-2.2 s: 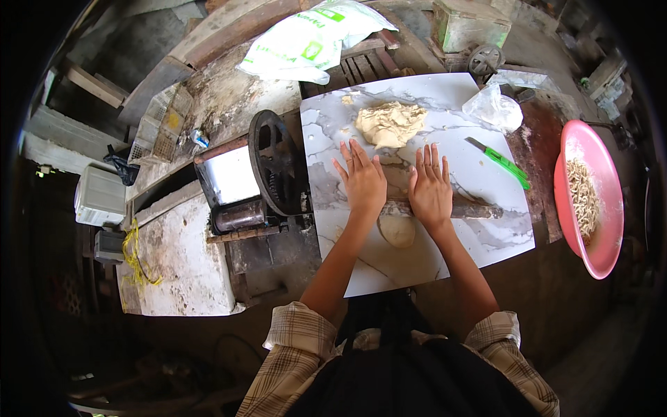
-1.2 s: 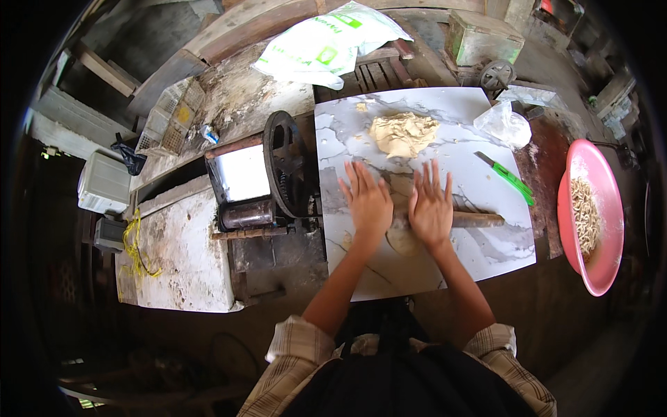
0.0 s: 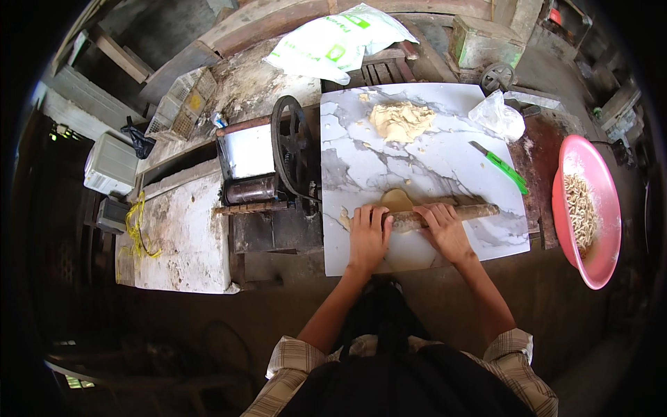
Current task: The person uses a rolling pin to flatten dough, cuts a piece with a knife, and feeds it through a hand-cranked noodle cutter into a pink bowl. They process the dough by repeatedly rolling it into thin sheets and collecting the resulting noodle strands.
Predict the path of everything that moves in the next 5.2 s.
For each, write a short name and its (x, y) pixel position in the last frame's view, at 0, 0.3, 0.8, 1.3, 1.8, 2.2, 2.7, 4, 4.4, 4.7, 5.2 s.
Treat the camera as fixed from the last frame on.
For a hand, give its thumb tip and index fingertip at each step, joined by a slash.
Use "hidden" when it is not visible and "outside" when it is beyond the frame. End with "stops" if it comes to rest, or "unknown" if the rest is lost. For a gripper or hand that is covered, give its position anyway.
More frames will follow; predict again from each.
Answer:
wooden rolling pin: (425, 218) (424, 225) (422, 210) (422, 213) (428, 243) (422, 225) (422, 224) (417, 194) (417, 194) (418, 206) (420, 210)
left hand: (390, 219)/(385, 209) (379, 221)/(370, 208) (370, 193)/(344, 173) (371, 186)/(349, 165) (387, 248)/(384, 234) (381, 204)/(379, 186) (382, 193)/(367, 167) (381, 154)/(366, 139) (379, 160)/(359, 142) (383, 192)/(363, 169) (383, 199)/(367, 178)
right hand: (422, 230)/(418, 208) (414, 230)/(416, 213) (408, 192)/(414, 170) (412, 195)/(414, 172) (425, 253)/(424, 235) (410, 223)/(420, 204) (417, 214)/(426, 195) (417, 174)/(425, 155) (414, 179)/(424, 152) (415, 204)/(425, 174) (413, 204)/(419, 182)

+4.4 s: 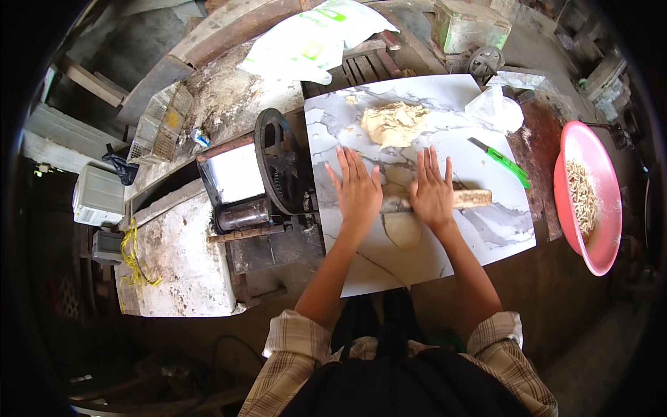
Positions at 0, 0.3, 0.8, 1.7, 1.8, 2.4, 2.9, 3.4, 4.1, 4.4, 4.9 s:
wooden rolling pin: (419, 200) (422, 213) (424, 217) (421, 211) (422, 211) (425, 241) (425, 212) (426, 216) (425, 212) (427, 229) (426, 235)
left hand: (376, 167)/(352, 150) (383, 201)/(360, 180) (385, 209)/(365, 188) (400, 197)/(399, 194) (401, 195)/(398, 195) (386, 217)/(372, 197) (380, 163)/(354, 139) (379, 179)/(354, 159) (378, 178)/(353, 159) (393, 219)/(371, 194) (389, 221)/(371, 197)
right hand: (415, 184)/(422, 154) (418, 211)/(426, 179) (416, 211)/(420, 187) (423, 224)/(419, 201) (424, 225)/(418, 205) (428, 250)/(426, 230) (419, 169)/(435, 151) (419, 179)/(431, 162) (416, 177)/(426, 159) (420, 212)/(429, 191) (419, 217)/(428, 196)

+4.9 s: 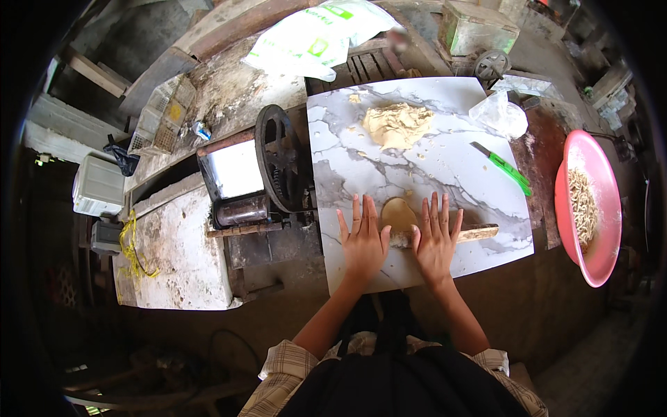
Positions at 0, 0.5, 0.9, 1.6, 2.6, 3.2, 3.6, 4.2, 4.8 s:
wooden rolling pin: (424, 238) (423, 222) (420, 201) (422, 238) (421, 224) (421, 240) (423, 245) (418, 209) (419, 223)
left hand: (386, 222)/(369, 198) (385, 202)/(362, 178) (376, 151)/(348, 135) (377, 238)/(378, 227) (373, 203)/(358, 180) (391, 256)/(382, 232) (385, 263)/(384, 240) (378, 177)/(358, 154) (382, 211)/(367, 182)
right hand: (417, 220)/(428, 198) (412, 202)/(425, 180) (409, 160)/(423, 141) (426, 247)/(422, 230) (396, 190)/(411, 175) (422, 251)/(423, 229) (440, 247)/(434, 232) (408, 173)/(422, 153) (409, 203)/(423, 174)

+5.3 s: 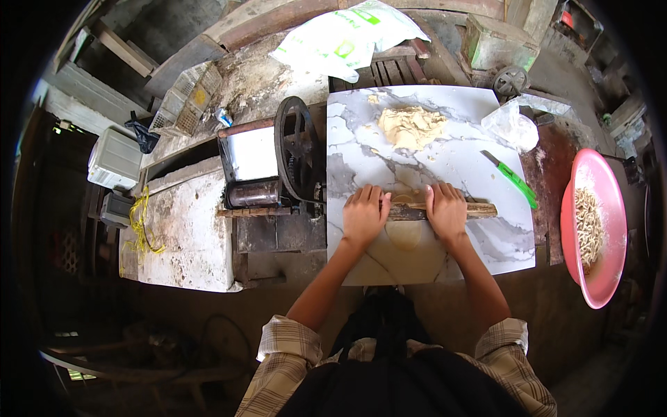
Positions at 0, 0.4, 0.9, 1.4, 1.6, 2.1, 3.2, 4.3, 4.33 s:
wooden rolling pin: (423, 212) (422, 196) (421, 199) (422, 194) (422, 199) (424, 208) (421, 223) (421, 204) (422, 207)
left hand: (385, 192)/(379, 194) (385, 180)/(378, 179) (382, 175)/(366, 151) (386, 170)/(380, 152) (397, 193)/(396, 187) (401, 191)/(400, 188) (386, 207)/(363, 186) (381, 159)/(362, 139) (384, 171)/(366, 150)
right hand: (427, 186)/(433, 194) (420, 171)/(424, 170) (415, 174)/(420, 155) (419, 169)/(422, 159) (417, 208)/(418, 190) (423, 221)/(418, 201) (417, 209)/(428, 187) (421, 169)/(432, 151) (422, 180)/(431, 161)

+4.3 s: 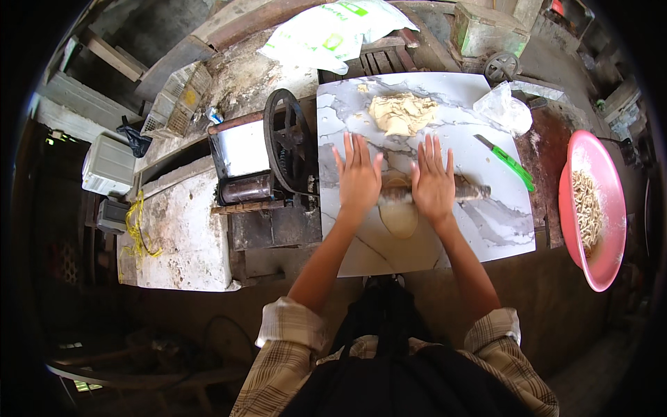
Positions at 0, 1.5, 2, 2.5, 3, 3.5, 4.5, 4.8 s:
wooden rolling pin: (417, 194) (417, 198) (418, 232) (466, 156) (476, 168) (488, 175) (489, 170) (489, 170)
green-handled knife: (508, 161) (508, 161) (508, 161) (508, 161) (508, 161) (502, 148) (436, 191) (431, 191)
left hand: (376, 159)/(357, 140) (386, 161)/(373, 142) (389, 236)/(389, 208) (463, 173)/(473, 154) (480, 178)/(484, 162) (478, 145)/(469, 121) (390, 232)/(379, 205) (393, 235)/(381, 205)
right hand: (415, 167)/(424, 148) (419, 167)/(428, 149) (420, 241)/(429, 210) (481, 192)/(492, 176) (485, 178)/(491, 170) (490, 158)/(495, 151) (431, 195)/(401, 188) (426, 196)/(396, 190)

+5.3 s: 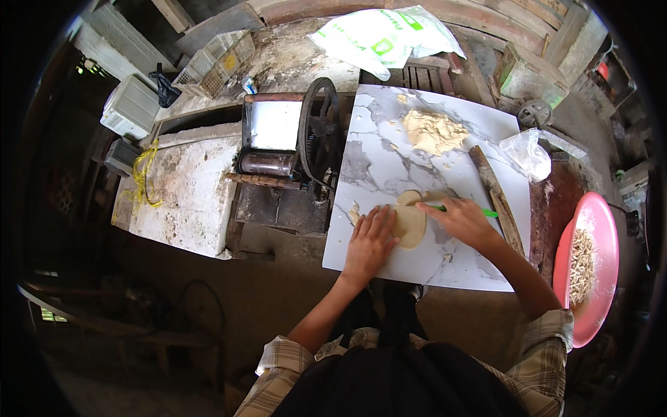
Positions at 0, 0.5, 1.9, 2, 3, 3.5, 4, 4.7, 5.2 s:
green-handled knife: (451, 208) (465, 195) (453, 199) (456, 204) (429, 230) (424, 244) (456, 245) (465, 260) (465, 260)
thin dough trimming: hidden hidden hidden hidden hidden hidden (422, 215) (435, 155) (413, 147)
left hand: (396, 240)/(394, 212) (393, 211)/(388, 198) (410, 213)/(415, 195) (410, 216)/(417, 198) (416, 211)/(420, 198) (415, 214)/(420, 203) (419, 211)/(422, 201) (433, 155)/(430, 149) (418, 156)/(409, 144)
right hand: (445, 214)/(421, 203) (466, 204)/(456, 182) (451, 207)/(459, 192) (455, 209)/(460, 194) (424, 240)/(433, 210) (417, 266)/(431, 236) (451, 254)/(462, 228) (436, 159)/(444, 155) (443, 196)/(461, 188)

